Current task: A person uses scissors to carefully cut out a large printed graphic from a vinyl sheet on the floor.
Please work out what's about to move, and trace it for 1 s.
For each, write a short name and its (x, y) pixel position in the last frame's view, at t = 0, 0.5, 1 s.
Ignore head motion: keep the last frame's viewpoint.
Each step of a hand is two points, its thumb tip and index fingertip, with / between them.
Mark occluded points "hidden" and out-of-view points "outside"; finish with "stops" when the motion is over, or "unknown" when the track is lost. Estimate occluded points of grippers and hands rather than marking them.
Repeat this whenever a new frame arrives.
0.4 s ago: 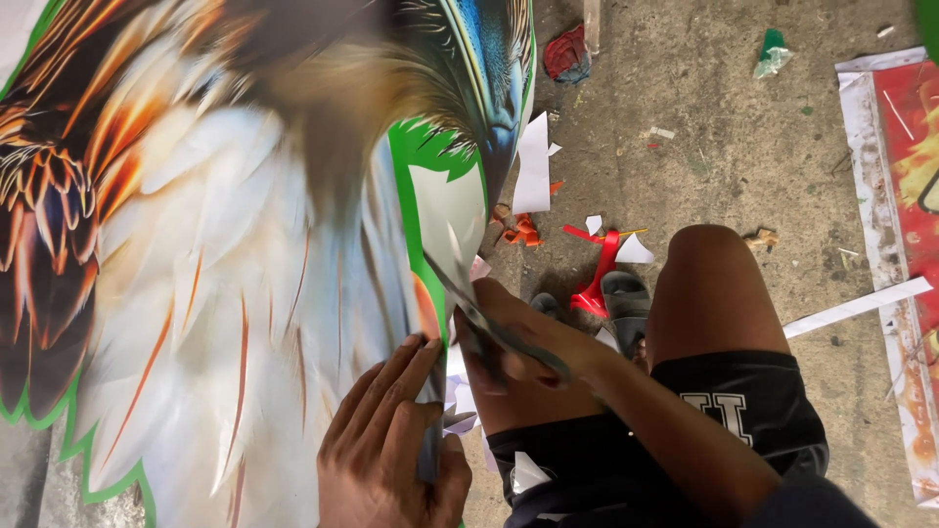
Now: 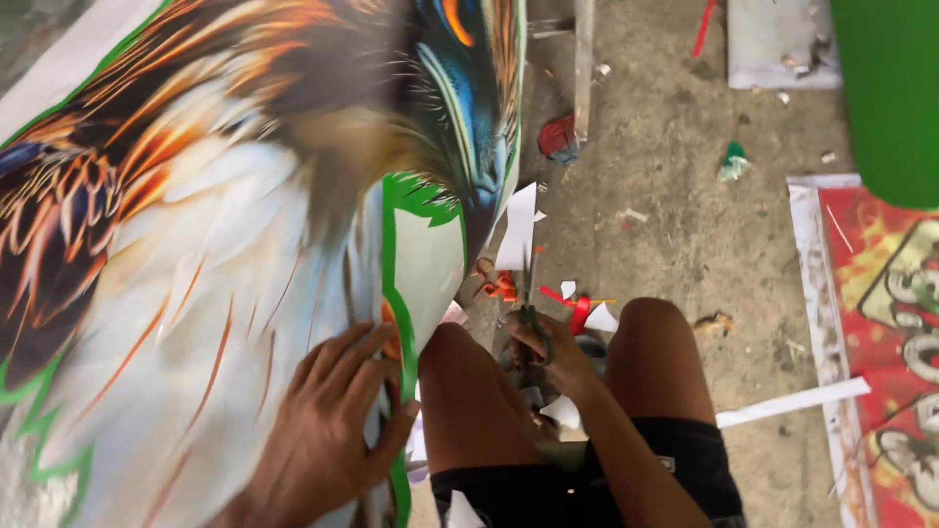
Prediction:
scissors: (528, 305) (560, 304) (566, 305)
large eagle print vinyl sheet: (264, 235) (283, 260) (241, 270)
left hand: (412, 399)/(395, 383) (259, 310)/(214, 271) (194, 309)/(162, 266)
right hand: (510, 326)/(505, 324) (535, 316)/(535, 308) (534, 321)/(547, 297)

